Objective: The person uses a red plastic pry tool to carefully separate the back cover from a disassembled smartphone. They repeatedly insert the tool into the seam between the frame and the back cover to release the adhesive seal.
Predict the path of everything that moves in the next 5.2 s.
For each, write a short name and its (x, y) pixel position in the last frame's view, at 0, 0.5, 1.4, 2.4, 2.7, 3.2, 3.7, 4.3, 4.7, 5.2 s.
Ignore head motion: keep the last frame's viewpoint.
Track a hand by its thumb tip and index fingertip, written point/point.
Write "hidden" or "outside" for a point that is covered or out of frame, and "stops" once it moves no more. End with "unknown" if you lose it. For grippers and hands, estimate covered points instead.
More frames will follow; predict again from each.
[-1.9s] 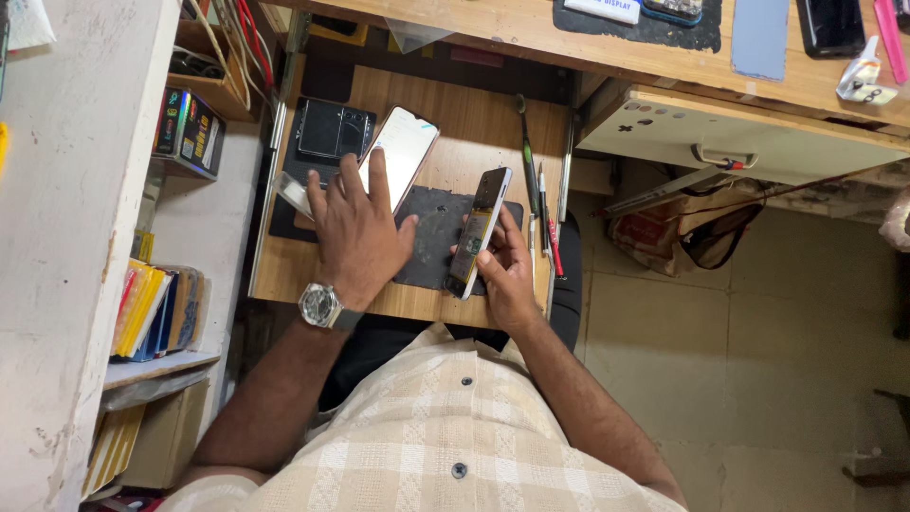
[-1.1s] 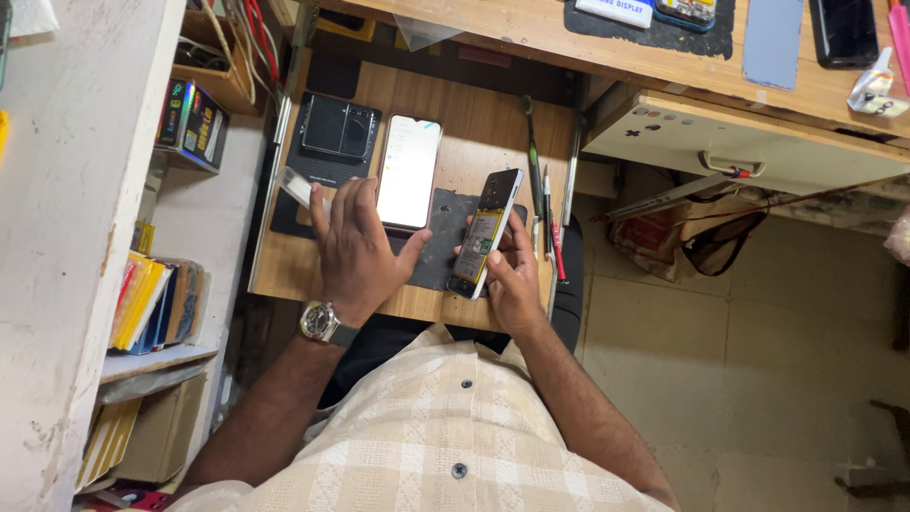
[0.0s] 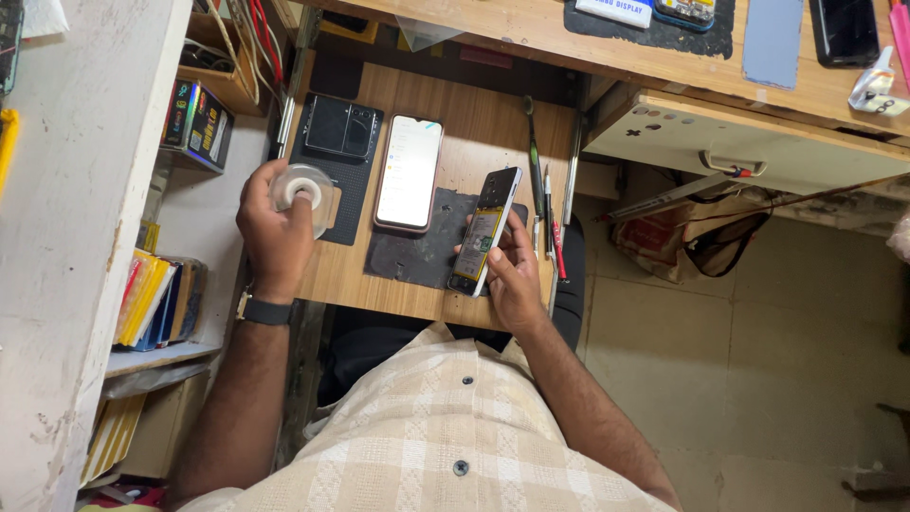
left hand: (301, 192)/(283, 159) (402, 242)/(381, 204) (420, 241)/(385, 191) (419, 243)/(383, 185) (417, 237)/(384, 186) (417, 237)/(389, 196) (423, 245)/(402, 205) (424, 245)/(404, 196) (426, 245)/(404, 203) (426, 250)/(411, 213)

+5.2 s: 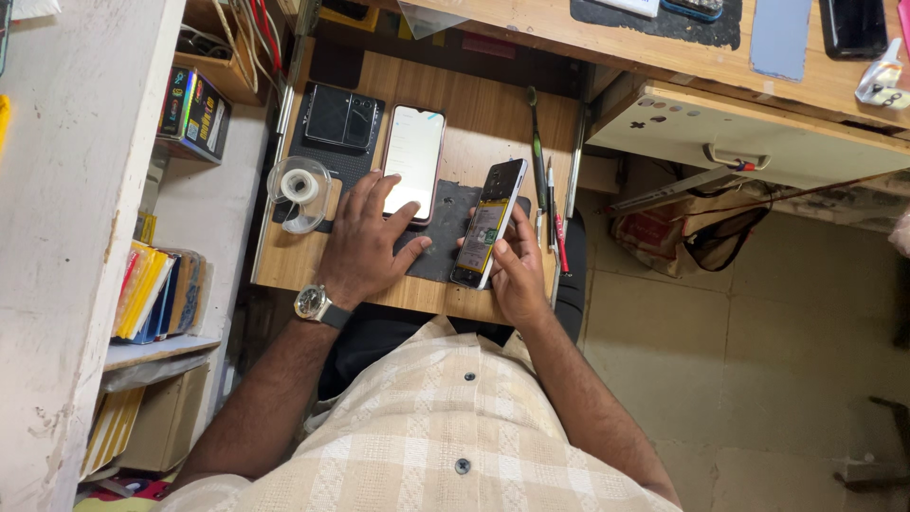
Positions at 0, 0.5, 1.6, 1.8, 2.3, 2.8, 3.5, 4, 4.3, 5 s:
smartphone with exposed battery: (489, 223) (487, 222) (477, 243) (472, 235) (490, 210) (490, 216) (473, 213) (486, 217) (486, 220) (487, 228)
left hand: (426, 245)/(412, 208) (454, 265)/(450, 224) (454, 283)/(471, 236) (454, 276)/(467, 226) (459, 272)/(453, 196) (460, 242)/(465, 223) (462, 242)/(452, 215) (477, 262)/(476, 217) (446, 185)/(442, 159) outside
right hand: (497, 240)/(500, 198) (493, 243)/(497, 197) (524, 204)/(522, 191) (521, 195)/(529, 160) (507, 215)/(499, 195) (508, 224)/(502, 193) (487, 236)/(488, 196) (486, 237)/(469, 208) (498, 224)/(468, 202) (505, 231)/(469, 204)

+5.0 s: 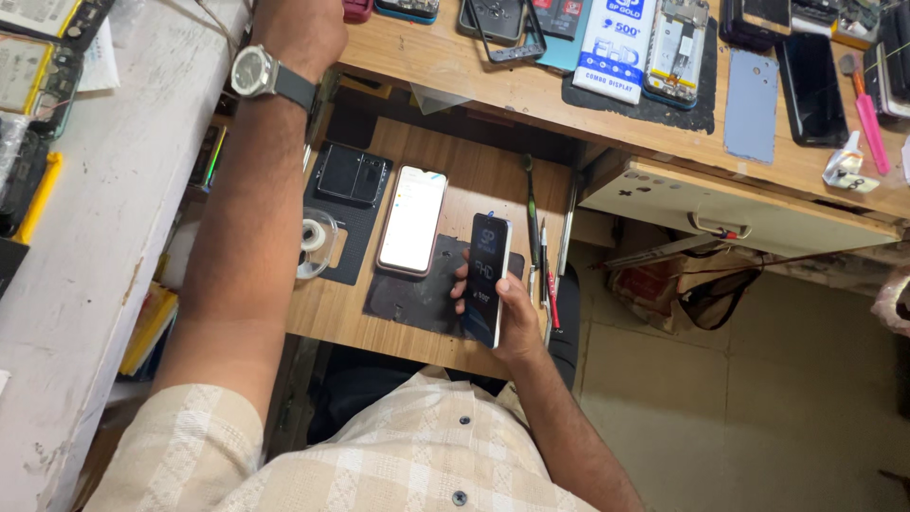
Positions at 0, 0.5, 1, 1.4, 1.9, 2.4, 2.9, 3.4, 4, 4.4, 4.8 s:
smartphone with lit white screen: (412, 220) (412, 220) (412, 220) (412, 220) (412, 220) (412, 220) (412, 220) (412, 220) (427, 228) (435, 227) (435, 227)
maroon phone case: (357, 9) (341, 33) (389, 159) (399, 220) (400, 213) (400, 213) (400, 213) (401, 207) (404, 207) (403, 215) (403, 215)
left hand: (338, 7)/(335, 4) (344, 48)/(347, 47) (384, 235)/(387, 225) (387, 286)/(398, 270) (369, 240)/(375, 225) (391, 250)/(391, 242) (413, 253)/(407, 253) (412, 254)/(408, 251) (390, 239)/(388, 239) (386, 239)/(383, 248) (423, 269)/(416, 264)
right hand: (501, 282)/(468, 255) (501, 282)/(467, 254) (507, 276)/(470, 248) (512, 272)/(472, 246) (514, 274)/(474, 245) (514, 274)/(473, 246) (515, 274)/(472, 247) (515, 271)/(472, 245) (538, 264)/(469, 249) (508, 274)/(477, 259) (444, 294)/(494, 245)

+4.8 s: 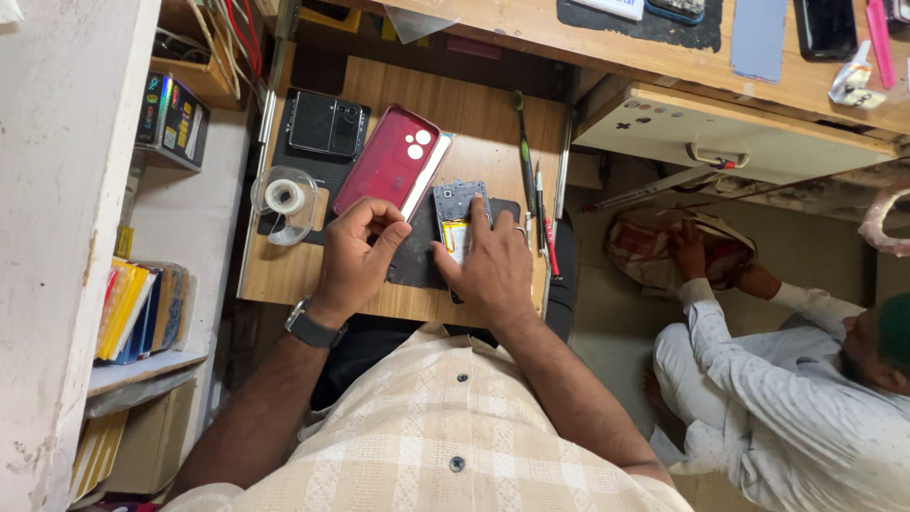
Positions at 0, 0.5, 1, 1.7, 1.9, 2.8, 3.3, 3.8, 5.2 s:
red screwdriver-like pry tool: (552, 247) (550, 226) (558, 218) (477, 243) (475, 242) (501, 242) (490, 171) (487, 171) (480, 168)
left hand: (409, 225)/(400, 220) (411, 237)/(416, 235) (440, 250)/(443, 248) (419, 237)/(431, 249) (418, 237)/(432, 249) (431, 245)/(441, 231) (482, 272)/(462, 209) stops
right hand: (433, 250)/(482, 195) (536, 233)/(560, 229) (561, 235)/(565, 225) (481, 246)/(494, 235) (481, 246)/(491, 236) (491, 240)/(514, 213) (492, 172)/(493, 139) (488, 170)/(485, 138) (473, 169)/(478, 129)

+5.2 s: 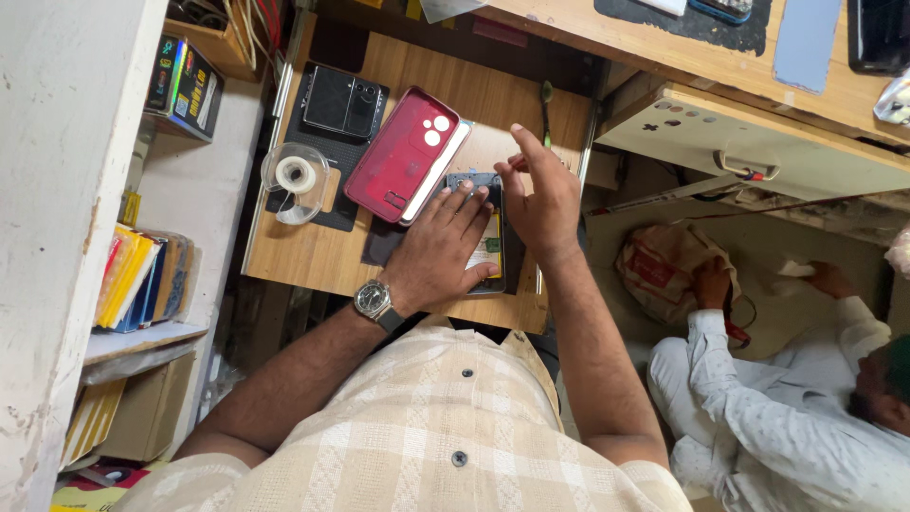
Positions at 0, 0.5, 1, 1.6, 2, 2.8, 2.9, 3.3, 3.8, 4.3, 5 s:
red screwdriver-like pry tool: (516, 165) (513, 165) (515, 161) (406, 141) (404, 145) (516, 207) (515, 209) (516, 209) (520, 209) (530, 210) (526, 201)
left hand: (499, 267)/(485, 205) (499, 267)/(484, 205) (500, 267)/(484, 204) (478, 244)/(478, 219) (478, 245)/(477, 225) (470, 216)/(454, 203) (467, 216)/(456, 206) (463, 217)/(459, 215) (467, 221)/(462, 216) (484, 230)/(480, 224) (486, 236)/(472, 191)
right hand: (504, 165)/(516, 123) (504, 164)/(514, 120) (501, 157)/(520, 121) (414, 140)/(416, 129) (412, 144)/(412, 133) (519, 209)/(543, 188) (518, 211)/(543, 189) (518, 212)/(543, 191) (517, 214)/(544, 187) (521, 216)/(556, 175) (505, 211)/(551, 164)

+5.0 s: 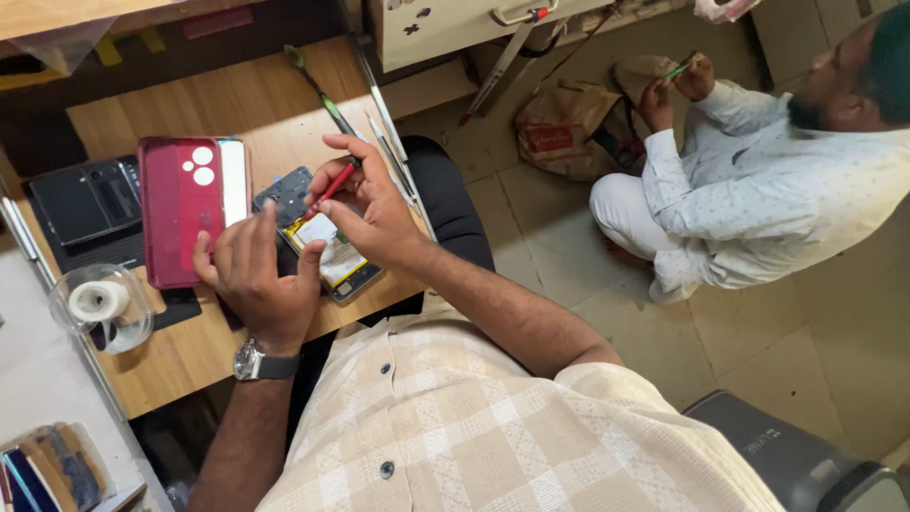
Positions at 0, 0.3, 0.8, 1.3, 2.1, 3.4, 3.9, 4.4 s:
maroon phone case: (182, 208) (182, 208) (182, 208) (182, 208) (181, 214) (198, 211) (202, 203) (208, 209)
red screwdriver-like pry tool: (334, 185) (310, 203) (257, 224) (262, 220) (258, 227) (268, 214) (208, 192) (233, 175)
left hand: (326, 238)/(279, 207) (313, 253)/(250, 205) (293, 257)/(204, 213) (291, 250)/(205, 206) (245, 257)/(147, 236) (259, 275)/(188, 255) (255, 273)/(228, 266) (252, 273)/(213, 266)
right hand: (324, 205)/(328, 137) (315, 215)/(294, 176) (271, 231)/(233, 205) (262, 233)/(232, 203) (252, 234)/(216, 206) (269, 219)/(229, 182) (220, 201)/(168, 150) (238, 187)/(215, 120)

